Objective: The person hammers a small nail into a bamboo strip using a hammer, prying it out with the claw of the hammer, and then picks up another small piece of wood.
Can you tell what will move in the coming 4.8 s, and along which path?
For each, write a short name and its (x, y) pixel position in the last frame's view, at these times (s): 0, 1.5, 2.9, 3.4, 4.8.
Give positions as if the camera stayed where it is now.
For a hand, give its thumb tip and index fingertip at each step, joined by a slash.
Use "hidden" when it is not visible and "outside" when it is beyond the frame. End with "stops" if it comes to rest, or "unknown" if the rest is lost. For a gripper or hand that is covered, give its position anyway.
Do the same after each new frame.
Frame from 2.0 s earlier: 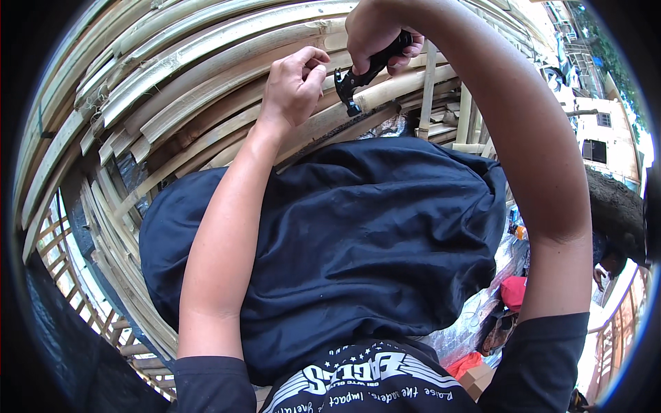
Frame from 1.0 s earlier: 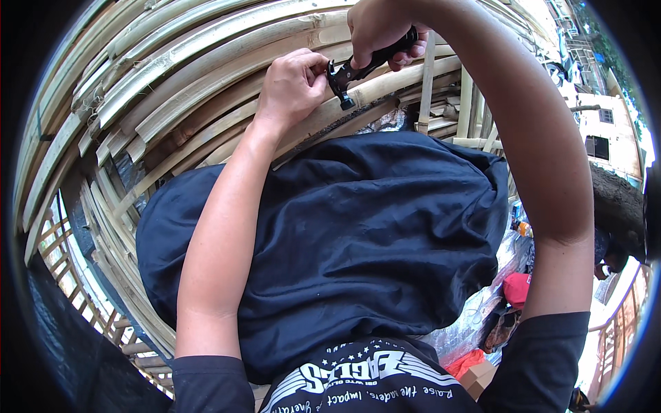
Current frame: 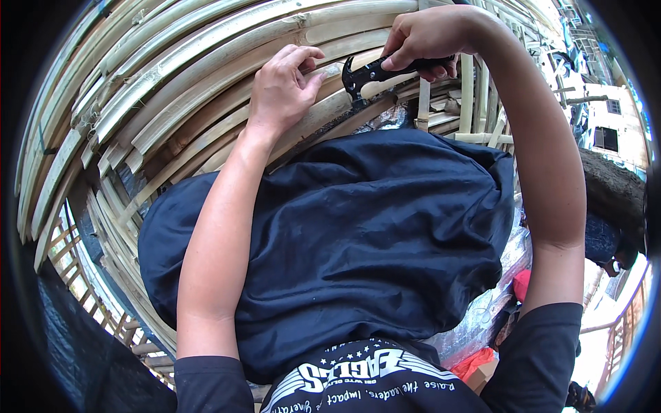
black multi-tool claw hammer: (382, 69) (379, 149) (393, 63) stops
long thin bamboo strip: (219, 132) (235, 111) hidden hidden hidden
left hand: (322, 76)/(322, 59) (347, 87)/(363, 82) (319, 190)/(320, 173) (356, 300)/(326, 310) (474, 319)/(493, 301)
right hand: (388, 68)/(394, 77) (394, 163)/(383, 140) outside (382, 349)/(389, 328) (493, 82)/(482, 75)

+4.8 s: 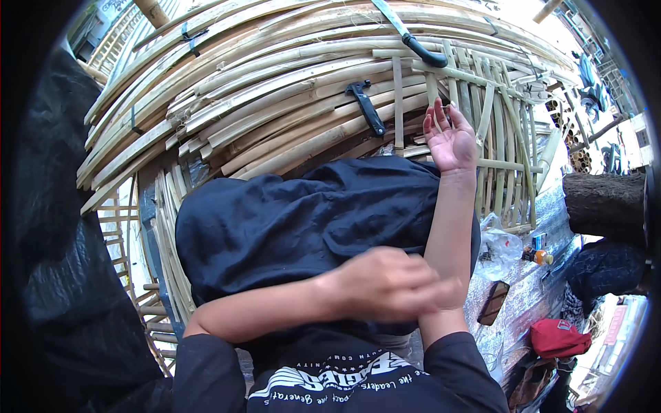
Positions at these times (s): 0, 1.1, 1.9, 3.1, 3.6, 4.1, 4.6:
long thin bamboo strip: hidden (277, 77) (300, 141) (296, 148) (297, 152) (314, 139) (315, 153)
small metal nail: hidden (433, 110) (409, 103) (368, 121) (356, 130) (356, 128) (357, 145)
left hand: (424, 297)/(441, 276) (276, 82)/(274, 79) (323, 135)/(321, 135) (321, 140)/(319, 139) (319, 143)/(317, 142) (312, 144)/(312, 141) (306, 158)/(312, 150)
right hand: (448, 106)/(442, 104) (444, 107)/(441, 107) (414, 111)/(413, 99) (376, 126)/(374, 116) (363, 137)/(359, 125) (357, 137)/(359, 114) (353, 157)/(353, 111)

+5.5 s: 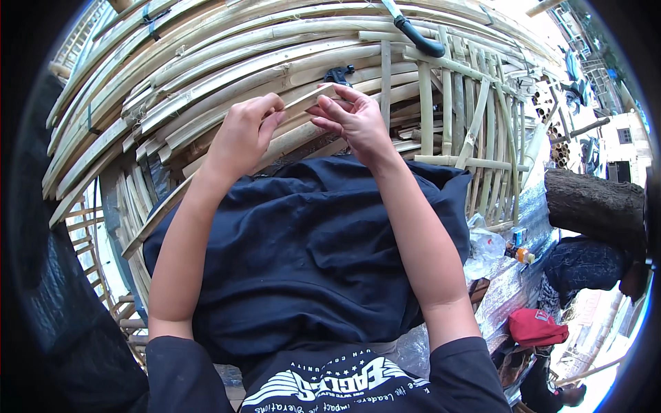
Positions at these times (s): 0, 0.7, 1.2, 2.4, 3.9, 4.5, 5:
black multi-tool claw hammer: (340, 80) (340, 80) (340, 80) (355, 98) (334, 123) (348, 114) (335, 124)
long thin bamboo strip: (281, 115) (237, 158) (241, 153) (243, 139) (230, 153) (228, 148) (231, 153)
left hand: (284, 116)/(279, 111) (296, 117)/(295, 102) (299, 113)/(299, 103) (306, 108)/(305, 104) stops
right hand: (319, 99)/(318, 89) (301, 101)/(312, 102) (302, 102)/(324, 99) (350, 113)/(370, 100) (326, 137)/(337, 133) (330, 130)/(341, 130) (324, 137)/(335, 131)

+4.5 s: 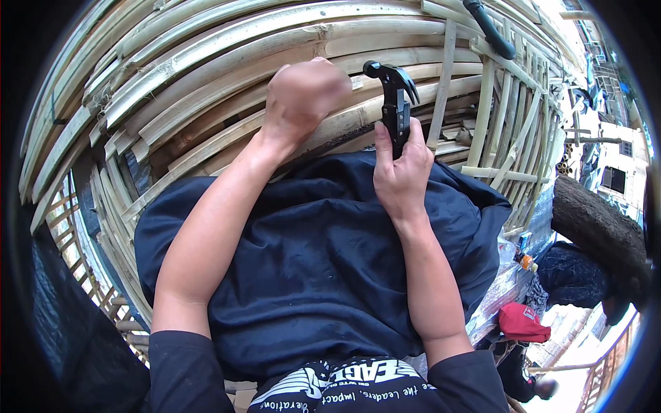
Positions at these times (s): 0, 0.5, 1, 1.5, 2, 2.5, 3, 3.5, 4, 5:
black multi-tool claw hammer: (396, 106) (372, 115) (377, 109) (379, 111) (389, 112) (394, 107) (397, 107) (391, 108) (369, 115) (402, 107)

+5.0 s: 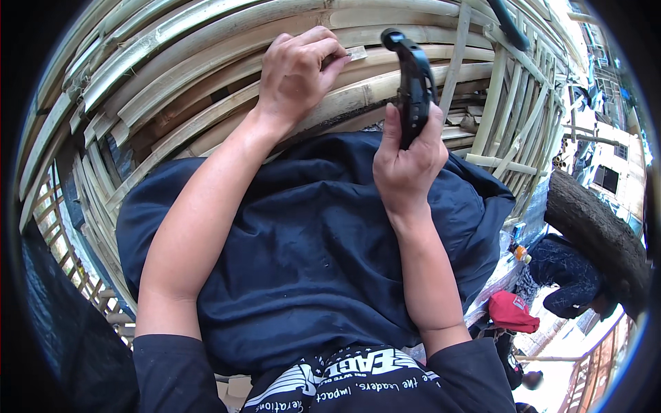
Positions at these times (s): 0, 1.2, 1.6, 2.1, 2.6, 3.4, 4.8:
black multi-tool claw hammer: (414, 86) (449, 77) (446, 77) (443, 75) (441, 75) stops
long thin bamboo strip: (217, 112) (217, 112) (213, 115) (215, 120) (212, 115) (190, 127) (215, 113)
small metal nail: hidden hidden hidden (331, 46) (329, 27) (336, 27) (344, 44)
left hand: (344, 60)/(336, 59) (343, 63)/(335, 53) (326, 64)/(322, 40) (325, 60)/(323, 43) (328, 46)/(324, 37) (334, 42)/(334, 22) (343, 59)/(339, 37)
right hand: (376, 105)/(393, 97) (418, 86)/(416, 97) (422, 83)/(417, 98) (421, 81)/(415, 94) (418, 80)/(410, 96) stops

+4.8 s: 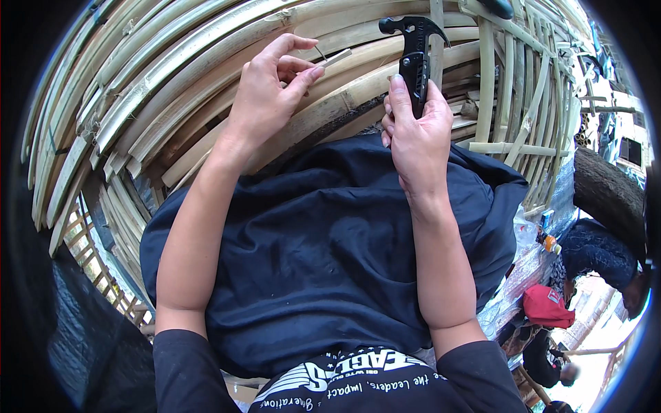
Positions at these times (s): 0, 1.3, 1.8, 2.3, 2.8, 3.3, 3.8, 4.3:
black multi-tool claw hammer: (414, 66) (413, 66) (411, 66) (407, 68) (400, 70) (383, 75) (379, 77) (376, 82)
long thin bamboo strip: (212, 139) (223, 138) (203, 123) (217, 140) (216, 138) (216, 141) (219, 143) (214, 141)
small metal nail: (320, 54) (324, 60) (317, 48) (319, 60) (321, 63) (324, 63) stops
left hand: (321, 69)/(315, 47) (323, 74)/(313, 63) (311, 67)/(311, 53) (316, 73)/(311, 61) (319, 76)/(316, 65) stops
right hand: (392, 75)/(391, 94) (390, 77)/(389, 93) (388, 78)/(390, 91) (385, 79)/(384, 96) (378, 83)/(380, 99) (366, 93)/(371, 103) (363, 95)/(368, 101) (363, 102)/(373, 98)

